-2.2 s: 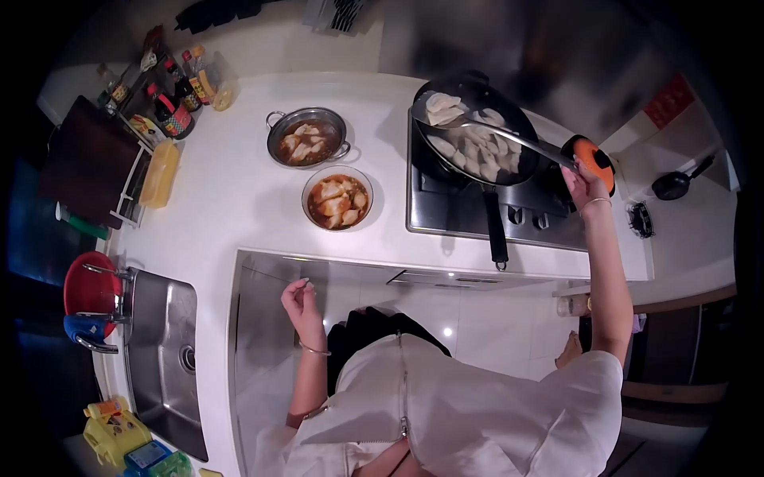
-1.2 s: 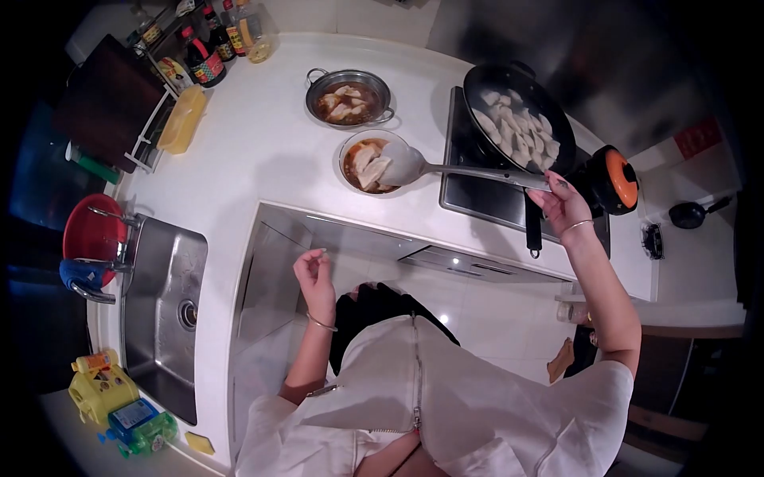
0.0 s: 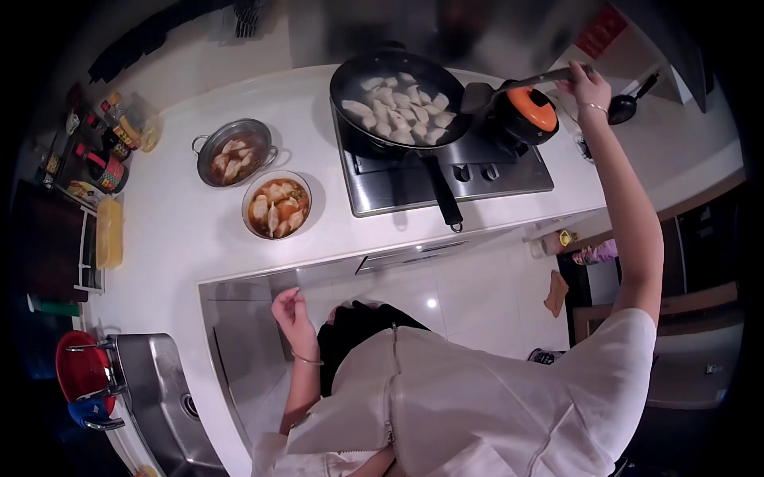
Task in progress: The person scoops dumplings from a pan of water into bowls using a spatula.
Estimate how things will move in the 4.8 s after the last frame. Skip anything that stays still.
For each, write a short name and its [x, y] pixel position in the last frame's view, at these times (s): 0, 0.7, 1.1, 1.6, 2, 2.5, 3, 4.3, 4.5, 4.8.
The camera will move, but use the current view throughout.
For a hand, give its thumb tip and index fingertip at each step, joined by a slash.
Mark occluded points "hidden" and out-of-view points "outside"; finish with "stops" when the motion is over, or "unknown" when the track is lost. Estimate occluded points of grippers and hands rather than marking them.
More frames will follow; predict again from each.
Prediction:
long metal spatula: [523, 83] [502, 100] [487, 122] [467, 120] [452, 122] [446, 123] [441, 127] [438, 135] [417, 131] [376, 151]
scoop of white dumplings: hidden hidden hidden hidden [394, 113] [379, 114] [371, 117] [374, 110] [352, 114] [307, 151]
left hand: [300, 299]/[293, 293] [295, 308]/[287, 304] [298, 306]/[290, 301] [300, 309]/[292, 305] [292, 316]/[284, 312] [296, 313]/[288, 309] [292, 315]/[286, 312] [286, 310]/[280, 306] [285, 312]/[278, 307] [279, 317]/[274, 314]
right hand: [574, 63]/[571, 68] [550, 75]/[547, 81] [548, 112]/[543, 113] [535, 121]/[527, 123] [527, 135]/[517, 136] [523, 136]/[513, 136] [516, 142]/[506, 142] [522, 167]/[515, 163] [520, 156]/[512, 151] [483, 153]/[473, 149]

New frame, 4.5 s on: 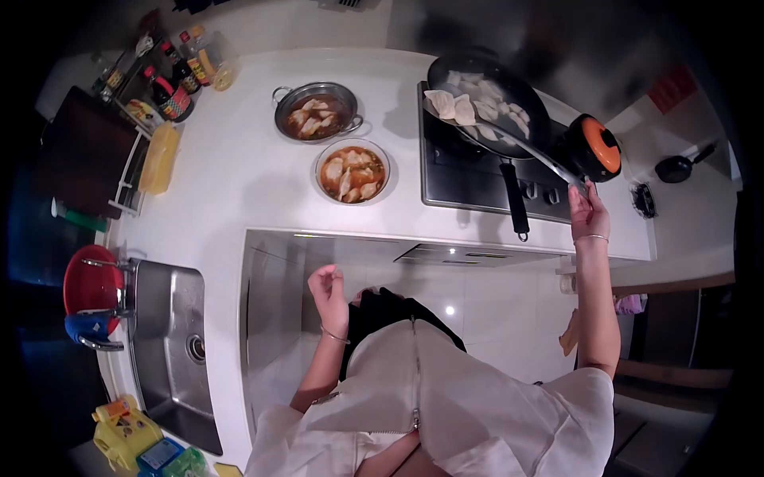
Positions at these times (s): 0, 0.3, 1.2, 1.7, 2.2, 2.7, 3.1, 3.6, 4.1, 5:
long metal spatula: [507, 138] [467, 146] [472, 130] [602, 128] [594, 129] [559, 149] [538, 149] [522, 147] [524, 151] [516, 155]
scoop of white dumplings: [451, 106] [399, 128] [349, 163] [349, 163] [349, 163] [349, 163] [349, 163] [349, 163] hidden hidden
left hand: [338, 276]/[332, 270] [331, 280]/[326, 275] [326, 293]/[320, 289] unknown
right hand: [592, 187]/[586, 181] [563, 176]/[555, 169] [575, 143]/[565, 138] [672, 165]/[665, 160] [639, 124]/[634, 123] [614, 158]/[608, 157] [599, 172]/[590, 171] [586, 178]/[577, 174] [588, 199]/[579, 192] [575, 208]/[569, 202]

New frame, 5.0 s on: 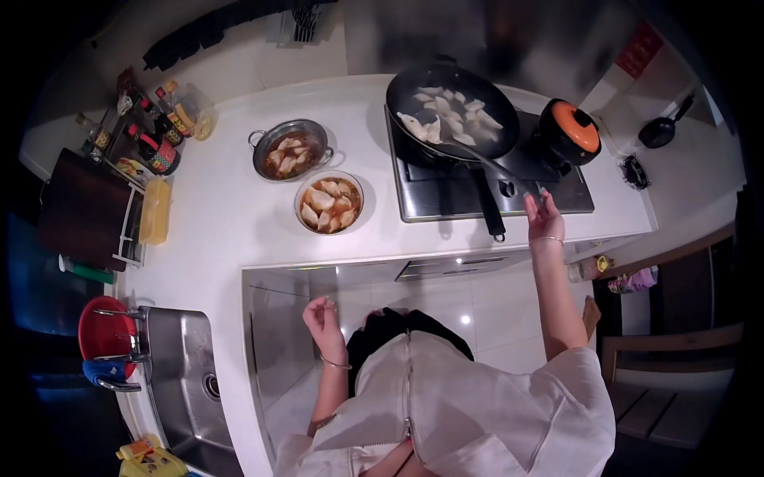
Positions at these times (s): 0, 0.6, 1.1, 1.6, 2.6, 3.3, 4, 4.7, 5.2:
long metal spatula: [481, 157] [463, 117] [353, 134] [331, 141] [560, 125] [525, 145] [492, 151] [476, 137] [475, 139]
scoop of white dumplings: [421, 128] [397, 99] [291, 138] [271, 161] [297, 147] hidden hidden hidden hidden
scoop of white dumplings: hidden hidden hidden hidden hidden hidden [435, 131] [417, 113] [413, 112]
left hand: [328, 304]/[322, 301] [322, 309]/[316, 305] [309, 320]/[304, 317] [303, 324]/[299, 322] [358, 295]/[353, 289] [354, 299]/[348, 294] [351, 300]/[345, 295] [343, 303]/[337, 298] [344, 301]/[338, 296]
right hand: [551, 197]/[544, 192] [549, 148]/[540, 145] [433, 133]/[429, 134] [386, 123]/[382, 123] [629, 134]/[621, 133] [581, 155]/[574, 149] [557, 175]/[548, 174] [537, 168]/[530, 162] [540, 174]/[532, 168]

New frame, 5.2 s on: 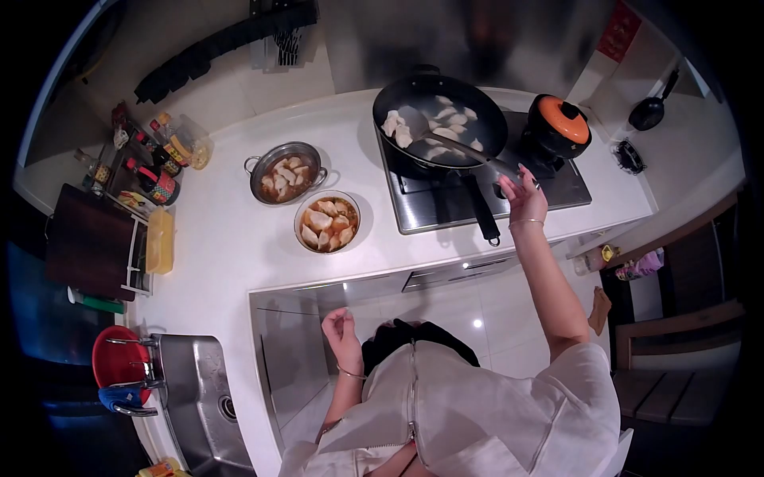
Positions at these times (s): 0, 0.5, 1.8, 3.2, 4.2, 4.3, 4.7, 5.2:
long metal spatula: [462, 147] [461, 134] [342, 106] [499, 117] [470, 130] [471, 132] [469, 144] [477, 159]
scoop of white dumplings: [396, 128] [396, 119] [266, 182] hidden hidden hidden hidden hidden
scoop of white dumplings: hidden hidden hidden [444, 121] [413, 119] [410, 122] [409, 134] [416, 141]
left hand: [348, 316]/[342, 312] [346, 318]/[340, 314] [313, 337]/[309, 336] [353, 317]/[347, 313] [352, 319]/[345, 316] [352, 318]/[345, 315] [352, 314]/[346, 311] [354, 311]/[348, 307]
right hand: [529, 174]/[521, 169] [534, 158]/[526, 153] [419, 66]/[407, 73] [555, 105]/[550, 107] [537, 137]/[529, 137] [537, 139]/[528, 140] [540, 156]/[530, 155] [551, 186]/[541, 182]

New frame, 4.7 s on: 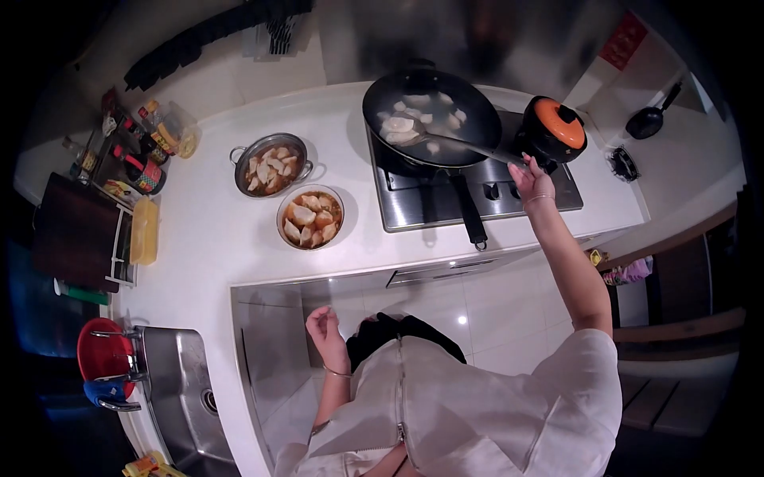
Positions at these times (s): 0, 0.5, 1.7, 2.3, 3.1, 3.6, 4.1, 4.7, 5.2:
long metal spatula: [460, 143] [467, 160] [440, 151] [373, 198] [535, 120] [529, 111] [504, 132] [485, 122] [467, 119]
scoop of white dumplings: [399, 130] [404, 137] [378, 134] [316, 208] [309, 220] stops
scoop of white dumplings: hidden hidden hidden hidden hidden hidden hidden [438, 115] [420, 111]
left hand: [332, 314]/[326, 310] [335, 310]/[328, 306] [329, 317]/[324, 313] [320, 330]/[315, 326] [336, 317]/[331, 312] [334, 321]/[328, 316] [328, 323]/[322, 319] [329, 312]/[323, 309] [326, 315]/[320, 311]
right hand: [533, 158]/[523, 158] [542, 191]/[532, 186] [539, 176]/[530, 172] [469, 179]/[459, 177] [616, 149]/[607, 144] [574, 103]/[569, 101] [561, 131]/[557, 131] [541, 138]/[535, 135] [531, 136]/[525, 133]

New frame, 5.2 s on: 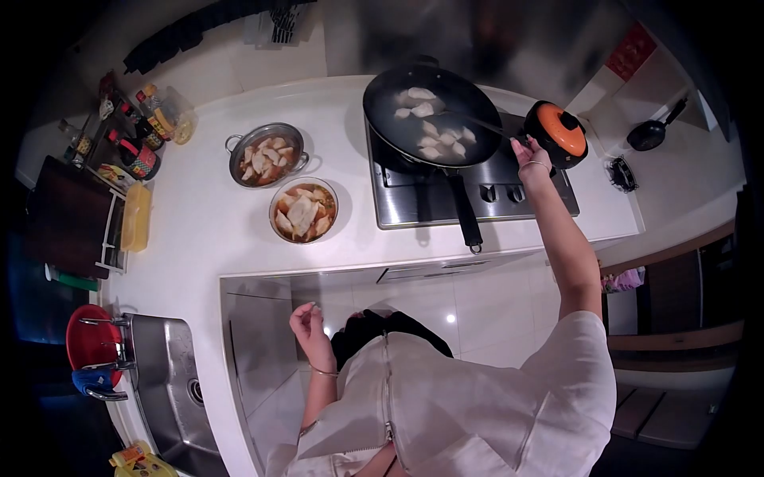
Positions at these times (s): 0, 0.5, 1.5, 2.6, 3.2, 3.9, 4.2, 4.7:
long metal spatula: [469, 119] [461, 125] [460, 160] [425, 115] [298, 150] [380, 87] [500, 126] [544, 112]
scoop of white dumplings: [421, 109] [406, 111] [402, 136] [367, 101] [264, 156] [264, 166] stops
left hand: [316, 311]/[310, 307] [313, 314]/[307, 310] [326, 313]/[320, 307] [310, 317]/[305, 313] [272, 339]/[267, 337] [289, 315]/[284, 311] [322, 304]/[319, 295] [397, 293]/[393, 286]
right hand: [533, 141]/[527, 138] [529, 142]/[522, 140] [537, 201]/[530, 195] [527, 141]/[519, 138] [367, 128]/[361, 132] [497, 112]/[478, 108] [597, 166]/[585, 162] [588, 93]/[583, 94]

